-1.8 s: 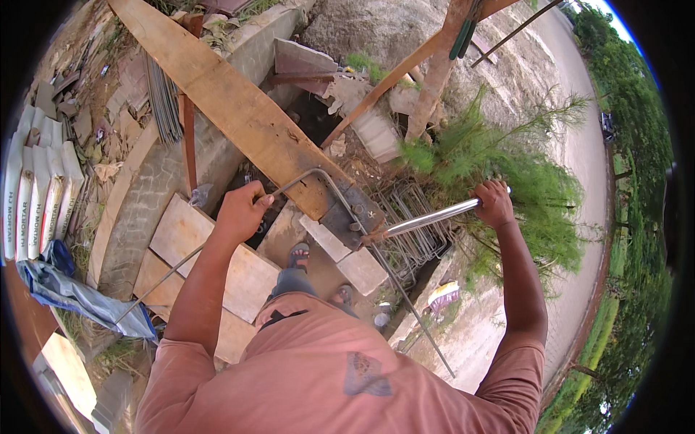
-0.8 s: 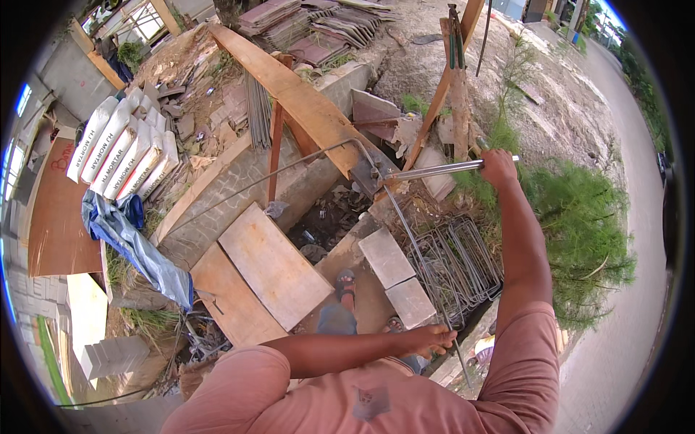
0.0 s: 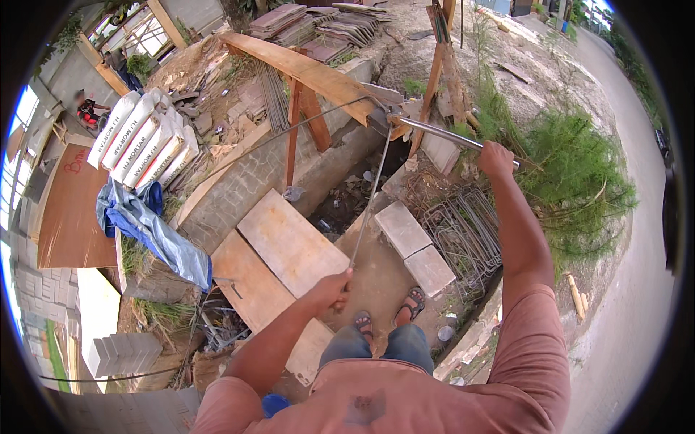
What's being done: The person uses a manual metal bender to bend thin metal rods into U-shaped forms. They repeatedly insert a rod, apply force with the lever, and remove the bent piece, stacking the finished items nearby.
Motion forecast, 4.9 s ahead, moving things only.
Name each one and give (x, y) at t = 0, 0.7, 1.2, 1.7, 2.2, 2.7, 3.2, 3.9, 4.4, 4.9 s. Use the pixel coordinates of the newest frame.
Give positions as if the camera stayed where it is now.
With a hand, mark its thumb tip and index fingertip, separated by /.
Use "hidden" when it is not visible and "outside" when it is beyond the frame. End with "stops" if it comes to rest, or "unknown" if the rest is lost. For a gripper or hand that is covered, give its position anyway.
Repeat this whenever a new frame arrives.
steel bending lever with notched head: (447, 135) (423, 156) (434, 166) (425, 172) (431, 175) (426, 173) (445, 172) (499, 187) (493, 114) (424, 102)
thin bent metal rod: (380, 106) (378, 112) (387, 111) (386, 108) (377, 104) (391, 113) (365, 7) (338, 1) outside (208, 135)
left hand: (348, 269)/(348, 290) (279, 243)/(270, 254) (279, 235)/(270, 246) (271, 179)/(266, 186) (279, 144)/(272, 146) (293, 144)/(287, 156) (284, 126)/(287, 139) (314, 14)/(301, 2) outside (230, 109)/(219, 115)
right hand: (486, 155)/(487, 153) (454, 192)/(465, 197) (457, 203)/(471, 217) (433, 220)/(442, 234) (445, 232)/(454, 233) (441, 221)/(454, 226) (399, 216)/(402, 229) (435, 228)/(436, 236) (465, 162)/(469, 167) (419, 141)/(429, 131)

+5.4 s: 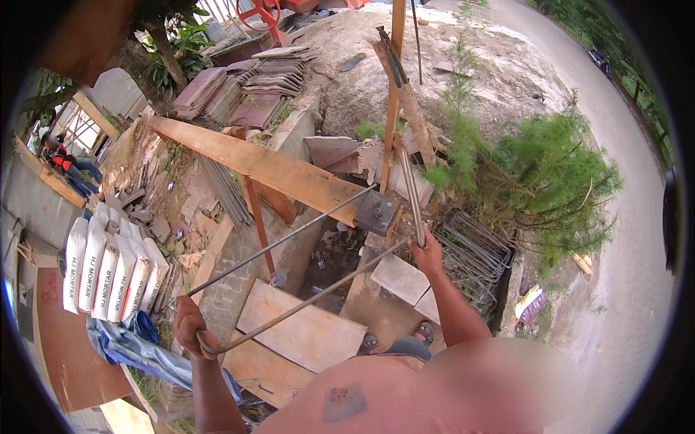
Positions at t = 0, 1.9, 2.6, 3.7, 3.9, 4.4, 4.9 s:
steel bending lever with notched head: (412, 193) (465, 207) (443, 203) (431, 195) (457, 197) (463, 239) (461, 207)
thin bent metal rod: (193, 323) (259, 164) (265, 164) (255, 157) (249, 164) stops
left hand: (209, 334)/(200, 325) (266, 156)/(256, 163) (276, 168)/(267, 172) (264, 159)/(255, 161) (263, 159)/(246, 163) stops
right hand: (410, 240)/(417, 227) (448, 259)/(450, 258) (446, 264)/(448, 262) (438, 245)/(440, 242) (475, 233)/(485, 232) (499, 215)/(499, 213) (482, 180)/(481, 173)

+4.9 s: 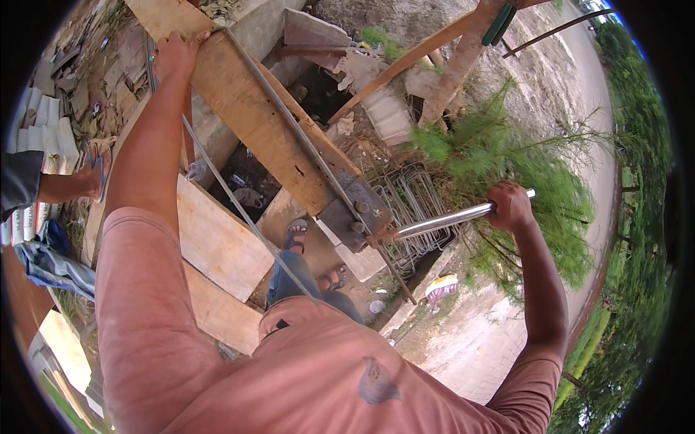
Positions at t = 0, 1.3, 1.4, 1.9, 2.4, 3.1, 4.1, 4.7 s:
steel bending lever with notched head: (447, 219) (436, 214) (436, 214) (430, 215) (427, 249) (399, 278) (384, 286) (372, 292)
thin bent metal rod: (188, 41) (188, 39) (188, 39) (186, 35) (194, 31) (204, 29) (194, 31) (201, 26)
left hand: (208, 32)/(177, 37) (205, 32)/(178, 35) (205, 32)/(178, 36) (200, 30)/(175, 32) (213, 24)/(188, 21) (218, 24)/(197, 21) (214, 21)/(202, 16) (218, 16)/(208, 13)
right hand: (488, 209)/(493, 203) (488, 182)/(493, 184) (487, 184)/(493, 184) (488, 191)/(492, 189) (480, 281)/(481, 280) (417, 334)/(419, 340) (407, 347)/(412, 351) (384, 359)/(386, 363)

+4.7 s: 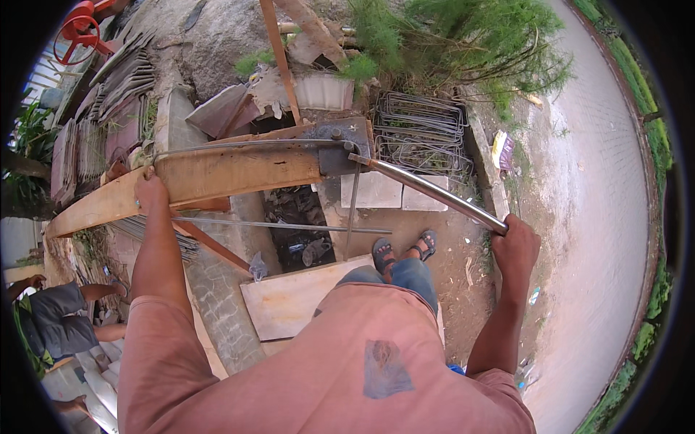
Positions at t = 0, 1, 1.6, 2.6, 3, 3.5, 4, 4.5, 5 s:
steel bending lever with notched head: (434, 191) (452, 183) (318, 218) (312, 107) (308, 114) outside (343, 87) (360, 87) (368, 82)
thin bent metal rod: (148, 182) (150, 188) (155, 191) (151, 196) (148, 182) (94, 155) (143, 211) (150, 206) (151, 186)
left hand: (149, 165)/(142, 172) (154, 174)/(144, 181) (130, 193)/(123, 198) (167, 197)/(158, 204) (144, 176)/(142, 181) (110, 159)/(112, 170) (154, 205)/(151, 214) (161, 196)/(158, 203) (164, 176)/(158, 184)
right hand: (501, 228)/(507, 229) (480, 213)/(484, 213) (385, 241)/(391, 239) (382, 193)/(399, 198) (383, 179)/(387, 181) (400, 69)/(408, 87) (383, 149)/(400, 159) (393, 151)/(406, 159) (402, 154)/(414, 164)

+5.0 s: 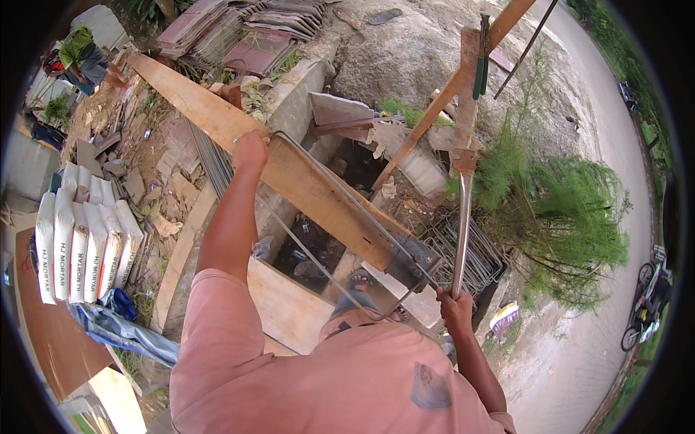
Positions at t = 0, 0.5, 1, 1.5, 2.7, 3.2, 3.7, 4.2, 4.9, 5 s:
steel bending lever with notched head: (464, 222) (468, 237) (475, 285) (488, 256) (474, 252) (473, 255) (471, 271) (465, 280) (469, 275) (469, 274)
thin bent metal rod: (256, 146) (242, 140) (243, 140) (245, 140) (241, 139) (241, 132) (248, 126) (249, 134) stops
left hand: (267, 139)/(257, 140) (253, 139)/(236, 138) (249, 137)/(236, 130) (244, 140)/(236, 131) (248, 134)/(234, 130) (250, 124)/(237, 121) (256, 119)/(246, 118) (255, 128)/(244, 125) stops
right hand: (439, 289)/(440, 300) (453, 297)/(454, 308) (511, 277)/(521, 280) (518, 230)/(518, 228) (512, 208)/(521, 210) (526, 244)/(525, 241) (514, 290)/(517, 290) (505, 288)/(508, 290) (516, 278)/(519, 278) (515, 278)/(518, 277)

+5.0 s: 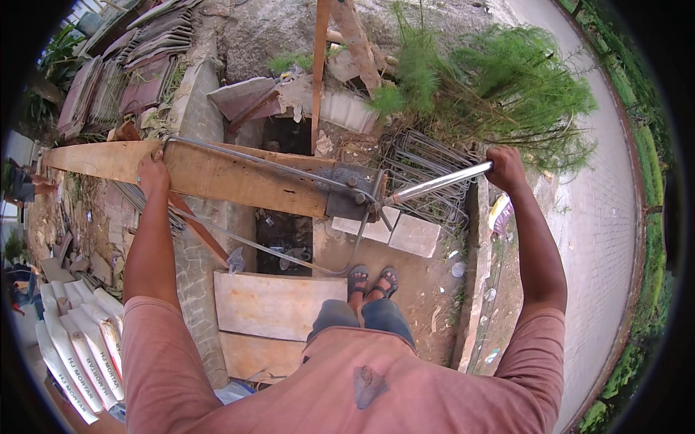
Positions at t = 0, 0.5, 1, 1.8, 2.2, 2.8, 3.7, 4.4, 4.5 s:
steel bending lever with notched head: (437, 183) (440, 183) (426, 235) (445, 219) (456, 232) (464, 213) (432, 221) (423, 211) (431, 207)
thin bent metal rod: (156, 159) (154, 159) (153, 147) (158, 167) (161, 261) (300, 337) (285, 375) (275, 378) (275, 380)
left hand: (158, 151)/(149, 153) (156, 149)/(148, 152) (157, 136)/(149, 141) (265, 235)/(254, 207) (296, 255)/(275, 251) (253, 196)/(243, 211) (274, 213)/(269, 232) (277, 205)/(275, 230) (276, 206)/(274, 231)
right hand: (489, 165)/(492, 163) (497, 174)/(499, 174) (473, 289)/(479, 291) (471, 271)/(482, 275) (478, 271)/(486, 275) (484, 254)/(488, 256) (477, 255)/(486, 259) (470, 250)/(479, 259) (475, 244)/(483, 254)

